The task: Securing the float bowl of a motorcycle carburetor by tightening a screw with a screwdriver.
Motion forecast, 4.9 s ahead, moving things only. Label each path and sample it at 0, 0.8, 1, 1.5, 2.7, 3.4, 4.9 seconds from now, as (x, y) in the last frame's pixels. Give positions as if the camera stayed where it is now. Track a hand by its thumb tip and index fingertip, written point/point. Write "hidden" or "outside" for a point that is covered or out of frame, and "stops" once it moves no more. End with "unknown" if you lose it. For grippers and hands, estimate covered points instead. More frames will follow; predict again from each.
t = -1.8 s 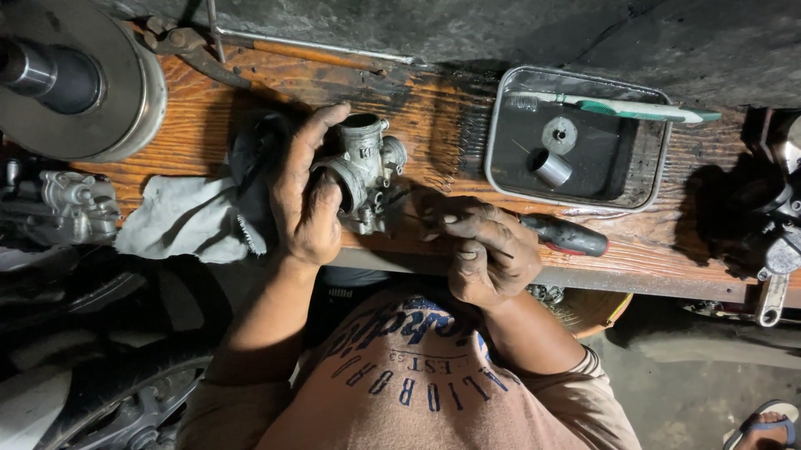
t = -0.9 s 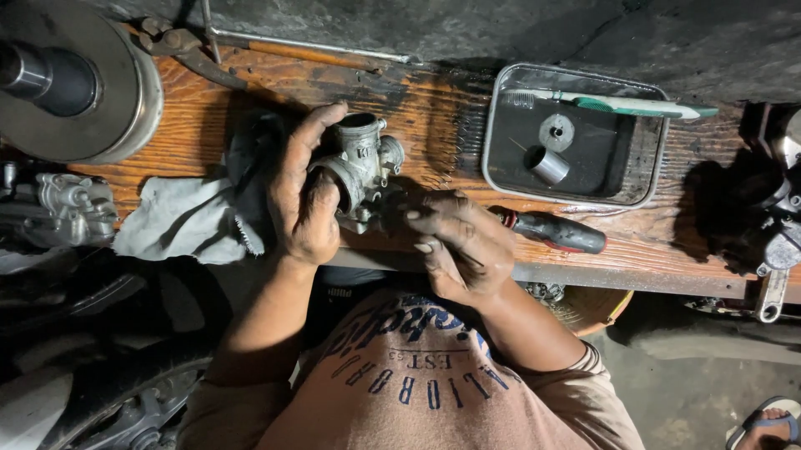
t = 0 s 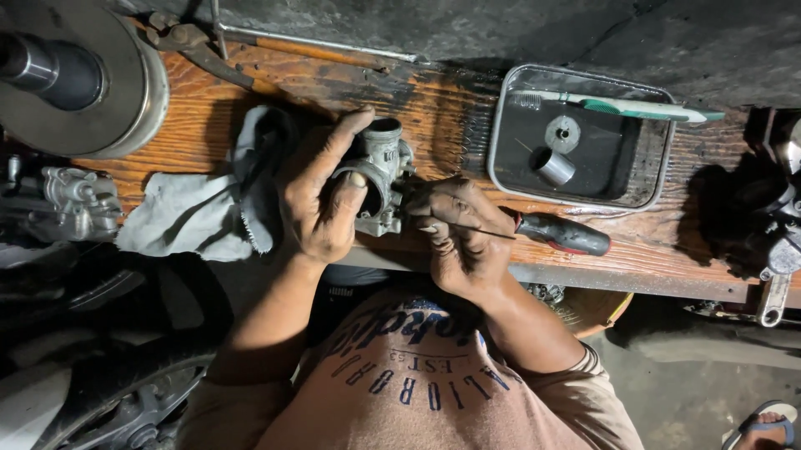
thin stick probe: (461, 225) (473, 210) (482, 209) (487, 208) (473, 223) (502, 221) (531, 336)
left hand: (365, 178)/(377, 124) (362, 173)/(377, 118) (365, 172)/(379, 118) (355, 161)/(377, 114) (357, 173)/(382, 122) (349, 163)/(375, 115) (331, 173)/(343, 106)
right hand: (434, 222)/(420, 223) (451, 213)/(433, 208) (455, 213)/(438, 210) (470, 221)/(455, 210) (445, 228)/(422, 219) (477, 230)/(453, 219) (497, 313)/(485, 294)

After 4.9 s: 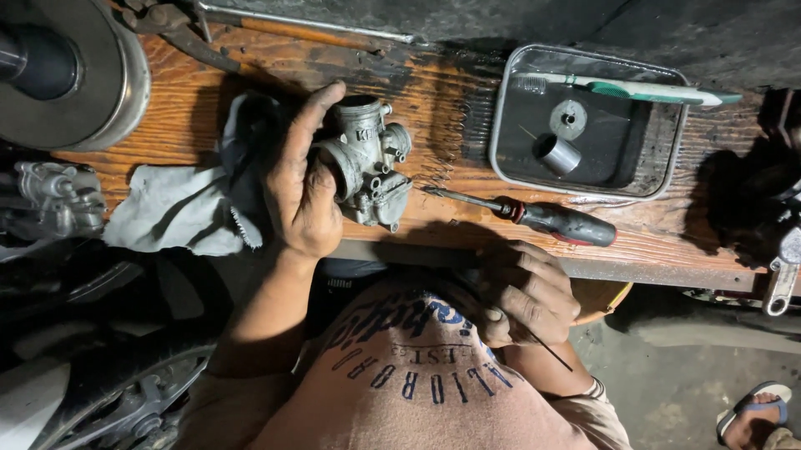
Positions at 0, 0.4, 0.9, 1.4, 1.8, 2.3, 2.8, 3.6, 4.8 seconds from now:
thin stick probe: (532, 335) (541, 296) (453, 232) (542, 160) (518, 118) (509, 118) (498, 161) (476, 244) (468, 210)
left hand: (319, 169)/(331, 96) (321, 172)/(333, 96) (321, 170)/(337, 99) (320, 169)/(335, 99) (325, 167)/(336, 97) (324, 166)/(333, 99) (323, 166)/(336, 97) (341, 163)/(362, 104) (395, 205)/(353, 106)
right hand: (497, 312)/(484, 290) (516, 269)/(499, 261) (458, 239)/(456, 208) (535, 171)/(552, 171) (528, 135)/(529, 140) (525, 141)/(523, 136) (611, 176)/(586, 187) (440, 234)/(438, 227) (436, 200)/(424, 198)

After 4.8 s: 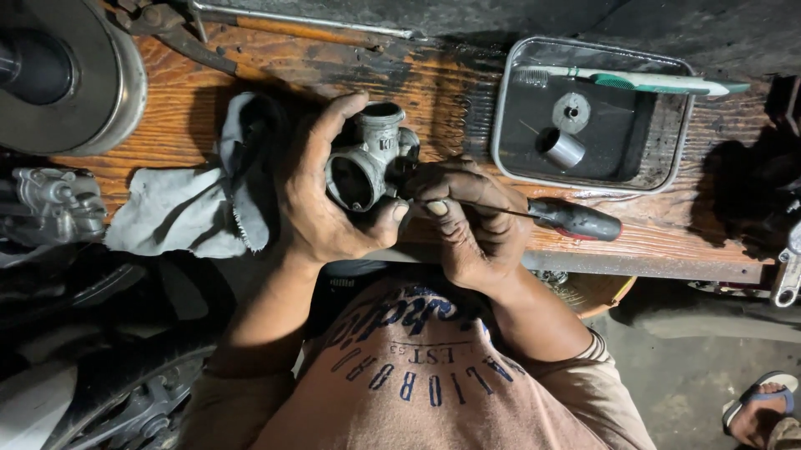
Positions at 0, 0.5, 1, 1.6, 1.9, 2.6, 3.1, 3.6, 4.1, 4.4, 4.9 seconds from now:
thin stick probe: (473, 206) (479, 219) (474, 206) (473, 221) (485, 220) (486, 212) (479, 216) (479, 222) (480, 233) (472, 240) (473, 237)
left hand: (398, 202)/(354, 103) (388, 204)/(346, 107) (391, 208)/(350, 102) (397, 205)/(370, 101) (388, 203)/(361, 98) (366, 175)/(350, 85) (367, 172)/(348, 86) (368, 187)/(335, 93) (364, 192)/(323, 103) (360, 189)/(326, 107) (353, 182)/(321, 106)
right hand: (440, 197)/(427, 194) (444, 213)/(431, 204) (458, 203)/(446, 198) (453, 225)/(434, 196) (456, 227)/(451, 197) (455, 199)/(453, 194) (452, 210)/(454, 198) (456, 217)/(453, 205) (453, 227)/(447, 213) (447, 237)/(440, 222) (450, 229)/(441, 216)

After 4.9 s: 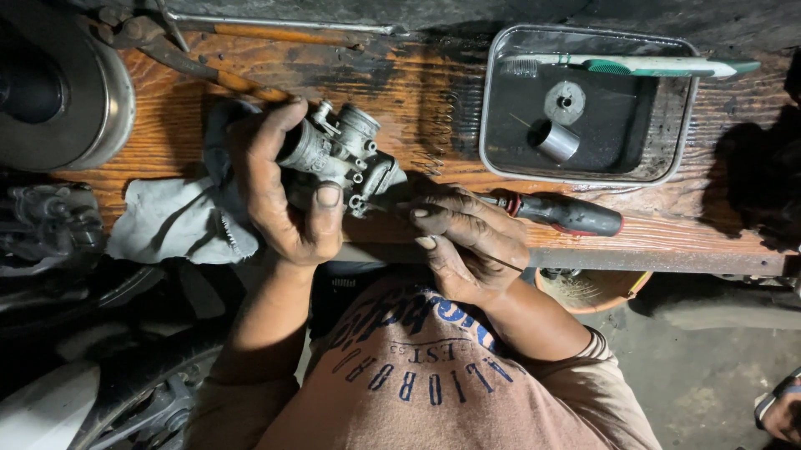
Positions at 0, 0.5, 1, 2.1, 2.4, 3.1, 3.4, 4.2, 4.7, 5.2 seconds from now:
silver motorcycle carburetor: (335, 161) (335, 158) (351, 176) (352, 187) (354, 192) (360, 198) (355, 193) (342, 168) (329, 150) (323, 157)
thin stick probe: (453, 241) (454, 240) (455, 258) (494, 232) (481, 235) (467, 245) (477, 221) (471, 199) hidden hidden
left hand: (325, 191)/(290, 115) (321, 186)/(287, 108) (365, 232)/(315, 137) (376, 283)/(333, 155) (369, 287)/(328, 159) (368, 286)/(332, 164) (373, 284)/(339, 161) (329, 240)/(309, 120) (281, 173)/(284, 92) (269, 188)/(275, 90)
right hand: (429, 234)/(421, 220) (426, 234)/(424, 219) (420, 251)/(403, 227) (459, 232)/(445, 216) (443, 224)/(427, 216) (424, 237)/(414, 230) (428, 213)/(421, 216) (459, 202)/(458, 199) (424, 239)/(426, 217) (420, 226)/(454, 204)

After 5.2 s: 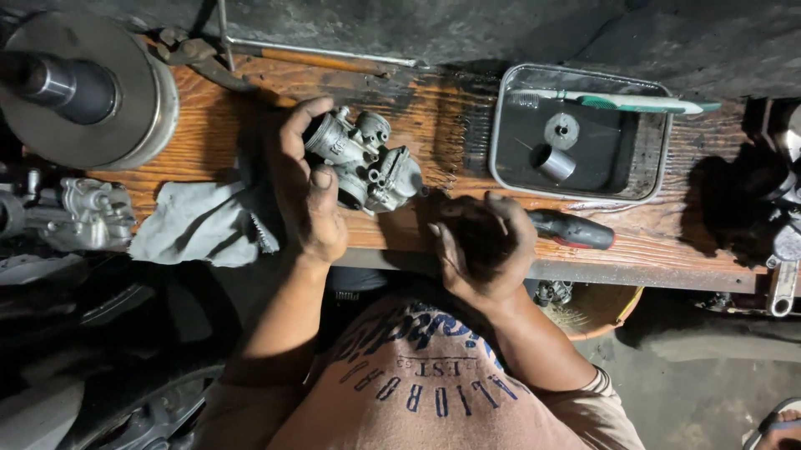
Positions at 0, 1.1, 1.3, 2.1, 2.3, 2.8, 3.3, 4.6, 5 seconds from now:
silver motorcycle carburetor: (360, 160) (367, 166) (392, 175) (394, 166) (390, 163) (385, 165) (374, 170) stops
screwdriver with black and red handle: (551, 225) (551, 225) (551, 225) (534, 215) (542, 219) (548, 228) (561, 232) (529, 248) (544, 248)
left hand: (320, 179)/(325, 100) (386, 201)/(333, 101) (412, 218)/(370, 116) (409, 209)/(361, 113) (405, 201)/(366, 117) (425, 208)/(419, 170) (462, 202)/(460, 202) (464, 246)/(461, 240) (447, 255)/(461, 237)
right hand: (438, 228)/(470, 208) (461, 231)/(492, 226) (469, 255)/(503, 242) (568, 240)/(596, 219) (584, 252)/(609, 225) (597, 268)/(615, 230) (613, 276)/(629, 238) (594, 280)/(594, 238) (604, 272)/(609, 234)

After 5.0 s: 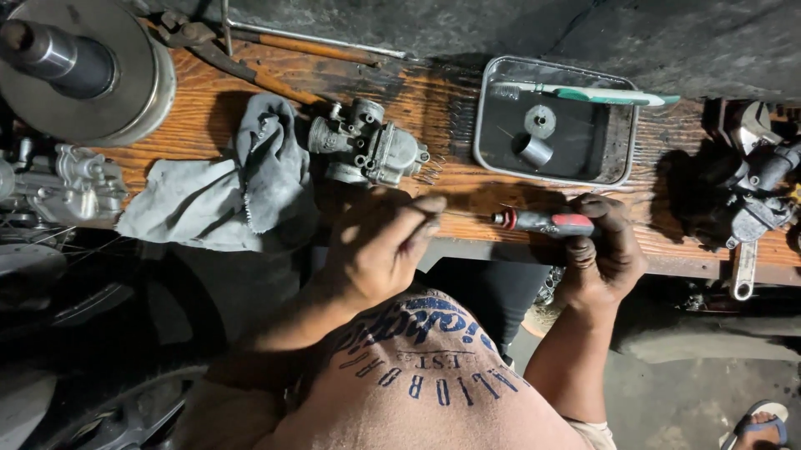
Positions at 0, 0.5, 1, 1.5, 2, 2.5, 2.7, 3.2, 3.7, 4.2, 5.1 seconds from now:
silver motorcycle carburetor: (365, 146) (365, 146) (365, 146) (365, 146) (365, 146) (365, 146) (372, 149) (374, 145) (381, 154) stops
screwdriver with black and red handle: (526, 221) (501, 230) (493, 228) (507, 242) (498, 243) (529, 212) (523, 202) (504, 198) (504, 202) (501, 209) (503, 211)
left hand: (435, 221)/(448, 204) (393, 220)/(380, 206) (396, 224)/(381, 215) (418, 256)/(405, 242) (435, 259)/(424, 246) (414, 230)/(390, 196) (410, 197)/(370, 140) (406, 192)/(361, 116) (406, 192)/(379, 132) (409, 195)/(384, 134) (406, 193)/(387, 135)
right hand: (582, 247)/(586, 215) (558, 255)/(562, 220) (549, 255)/(556, 221) (579, 259)/(583, 222) (556, 259)/(571, 220) (563, 232)/(584, 209) (549, 220)/(573, 200) (541, 213)/(569, 196) (545, 210)/(575, 198) (589, 214)/(583, 203) (549, 235)/(576, 215)

